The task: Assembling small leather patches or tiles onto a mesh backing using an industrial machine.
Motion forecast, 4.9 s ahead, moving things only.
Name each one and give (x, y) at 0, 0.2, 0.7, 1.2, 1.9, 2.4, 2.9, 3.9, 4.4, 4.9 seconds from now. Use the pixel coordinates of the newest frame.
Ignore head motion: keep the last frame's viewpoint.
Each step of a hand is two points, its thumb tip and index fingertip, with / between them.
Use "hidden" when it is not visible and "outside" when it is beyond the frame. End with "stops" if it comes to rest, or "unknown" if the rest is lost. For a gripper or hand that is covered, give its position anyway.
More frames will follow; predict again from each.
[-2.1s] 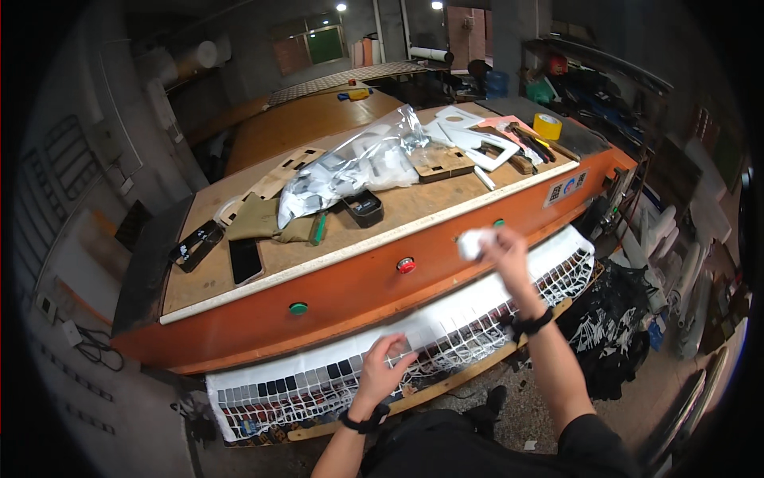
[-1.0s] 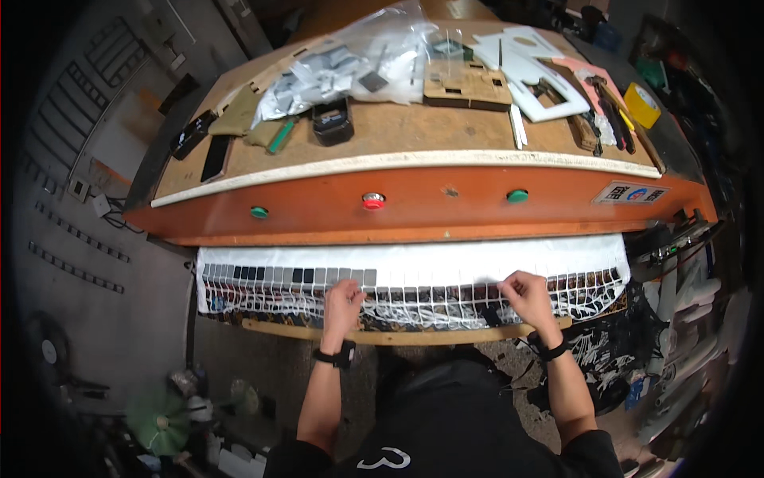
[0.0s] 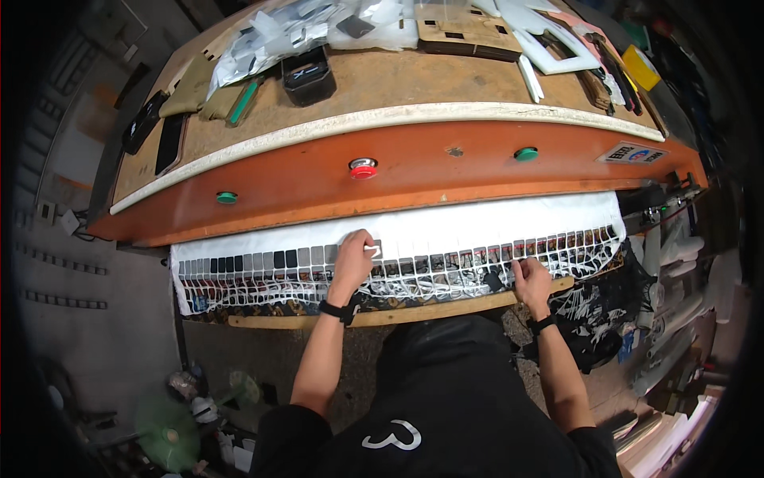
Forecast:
stack of white cut patches: (371, 249) (383, 244) (383, 244) (394, 245) (393, 243) (395, 244) (407, 243) (418, 240) (419, 240) (433, 236)
left hand: (373, 252)/(368, 244) (386, 253)/(384, 237) (383, 252)/(383, 240) (394, 254)/(393, 241) (394, 248)/(393, 238) (394, 250)/(390, 241) (407, 250)/(407, 235) (420, 247)/(421, 230) (419, 247)/(417, 235) (434, 245)/(434, 227)

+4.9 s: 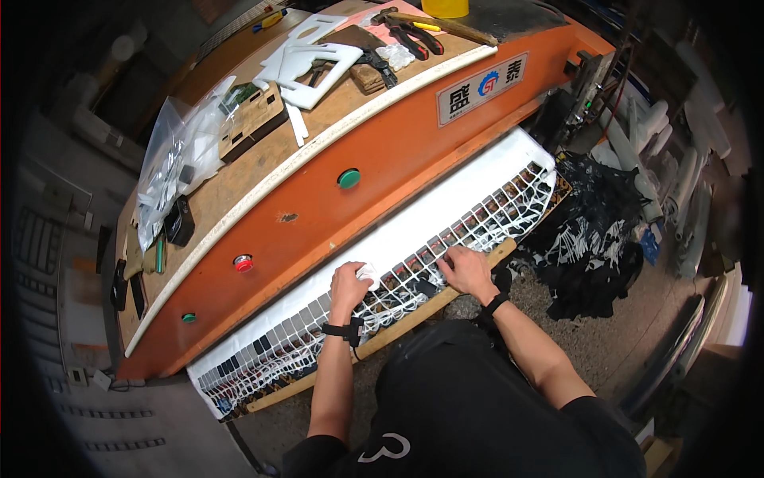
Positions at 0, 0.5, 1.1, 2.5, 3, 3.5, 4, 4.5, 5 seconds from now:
stack of white cut patches: (365, 274) (365, 275) (378, 268) (384, 261) (408, 258) (406, 252) (387, 242) (326, 164) hidden
left hand: (369, 280)/(363, 265) (370, 281)/(362, 271) (381, 276)/(374, 260) (389, 267)/(381, 256) (410, 260)/(399, 247) (406, 261)/(396, 248) (389, 249)/(382, 240) (326, 266)/(304, 252) (315, 335)/(309, 332)
right hand: (440, 261)/(451, 262) (440, 261)/(450, 261) (440, 261)/(451, 263) (437, 263)/(448, 262) (432, 243)/(409, 249) (423, 242)/(423, 218) (392, 250)/(391, 225) (325, 163)/(327, 157) (210, 109)/(216, 112)

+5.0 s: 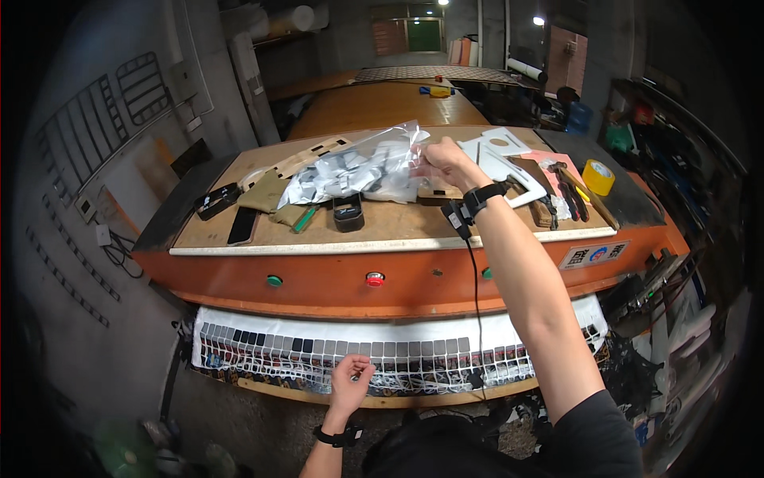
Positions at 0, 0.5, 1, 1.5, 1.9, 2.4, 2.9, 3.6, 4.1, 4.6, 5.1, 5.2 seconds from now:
stack of white cut patches: hidden hidden (451, 354) (459, 345) (459, 346) (465, 345) (464, 347) (472, 346) (472, 350) (481, 342) stops
left hand: (373, 367)/(368, 362) (423, 382)/(417, 385) (453, 357)/(449, 347) (458, 351)/(459, 339) (462, 352)/(462, 344) (464, 350)/(465, 343) (460, 349)/(459, 342) (471, 352)/(473, 340) (470, 352)/(469, 345) (482, 348)/(482, 338) (479, 344)/(481, 333) (483, 349)/(484, 336)
right hand: (421, 151)/(420, 156) (496, 366)/(464, 344) (626, 406)/(651, 387) (697, 281)/(691, 319) (684, 322)/(646, 363) (628, 374)/(617, 354) (522, 371)/(531, 373) stops

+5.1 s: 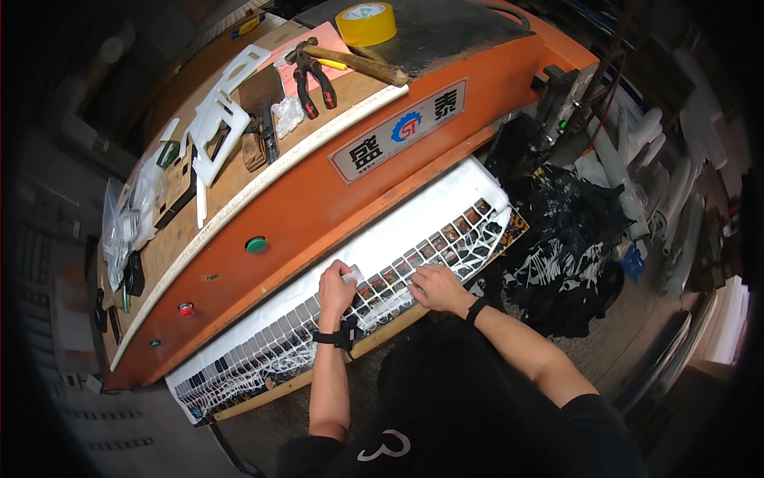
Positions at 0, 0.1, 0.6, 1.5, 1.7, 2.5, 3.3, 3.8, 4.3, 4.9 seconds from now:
stack of white cut patches: (351, 276) (355, 278) (362, 267) (374, 261) (374, 261) (384, 249) (394, 241) (405, 236) stops
left hand: (351, 280)/(344, 269) (357, 284)/(349, 271) (366, 276)/(362, 263) (379, 270)/(373, 254) (378, 268)/(371, 255) (388, 259)/(382, 246) (398, 249)/(392, 236) (410, 251)/(403, 231) (408, 246)/(403, 232) (407, 250)/(396, 229)
right hand: (412, 287)/(420, 286) (412, 287)/(421, 286) (407, 301)/(419, 297) (404, 300)/(417, 297) (404, 301)/(416, 297) (404, 301)/(418, 296) (403, 302)/(414, 296) stops

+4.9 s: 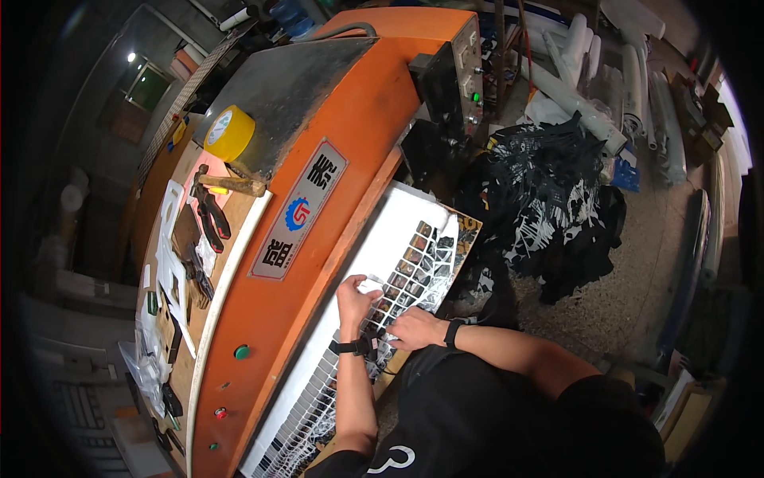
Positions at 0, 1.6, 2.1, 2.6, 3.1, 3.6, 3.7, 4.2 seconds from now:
stack of white cut patches: (370, 287) (371, 283) (368, 288) (363, 311) (369, 321) (344, 334) (343, 338) (334, 344)
left hand: (379, 293)/(363, 279) (378, 288)/(368, 280) (374, 289)/(367, 285) (370, 305)/(365, 300) (344, 318)/(353, 304) (317, 340)/(331, 319) (317, 341)/(326, 326) (309, 349)/(320, 330)
right hand: (394, 343)/(399, 334) (395, 343)/(399, 333) (393, 336)/(403, 329) (373, 313)/(374, 301) (368, 323)/(364, 315) (344, 332)/(338, 326) (348, 339)/(343, 326) (333, 351)/(326, 336)

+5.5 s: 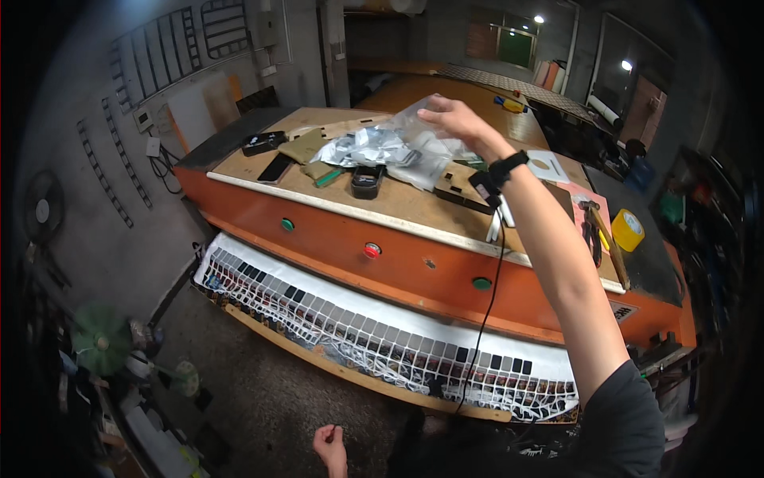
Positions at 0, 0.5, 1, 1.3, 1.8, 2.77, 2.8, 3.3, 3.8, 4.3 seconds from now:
stack of white cut patches: hidden hidden (569, 372) (568, 370) (564, 369) (550, 374) (549, 373) (548, 373) stops
left hand: (338, 425)/(334, 425) (374, 361)/(371, 363) (366, 354)/(363, 359) (367, 356)/(363, 362) (370, 354)/(365, 359) stops
right hand: (418, 112)/(424, 107) (568, 355)/(568, 348) (569, 375)/(568, 371) (566, 373)/(568, 369) (566, 369)/(568, 363) (551, 376)/(553, 366) (549, 377)/(550, 366) (552, 372)/(553, 365) (543, 376)/(542, 365) (541, 377)/(544, 368)

